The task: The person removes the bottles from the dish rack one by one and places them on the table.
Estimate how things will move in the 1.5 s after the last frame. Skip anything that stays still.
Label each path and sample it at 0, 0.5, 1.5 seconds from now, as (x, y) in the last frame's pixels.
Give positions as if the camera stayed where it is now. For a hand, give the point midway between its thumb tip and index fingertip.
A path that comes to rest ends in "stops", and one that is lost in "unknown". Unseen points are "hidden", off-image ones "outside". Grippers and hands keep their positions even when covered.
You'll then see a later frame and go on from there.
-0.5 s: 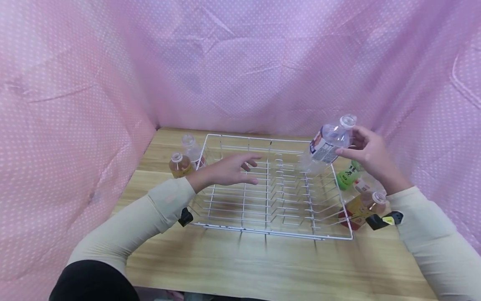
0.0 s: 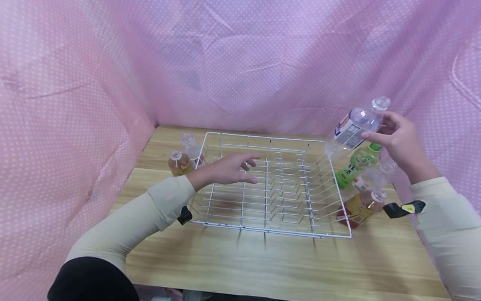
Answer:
clear plastic bottle with purple and white label: (355, 129) (387, 110) (400, 155)
left hand: (259, 169) (256, 175) (251, 176)
right hand: (368, 124) (397, 108) (407, 157)

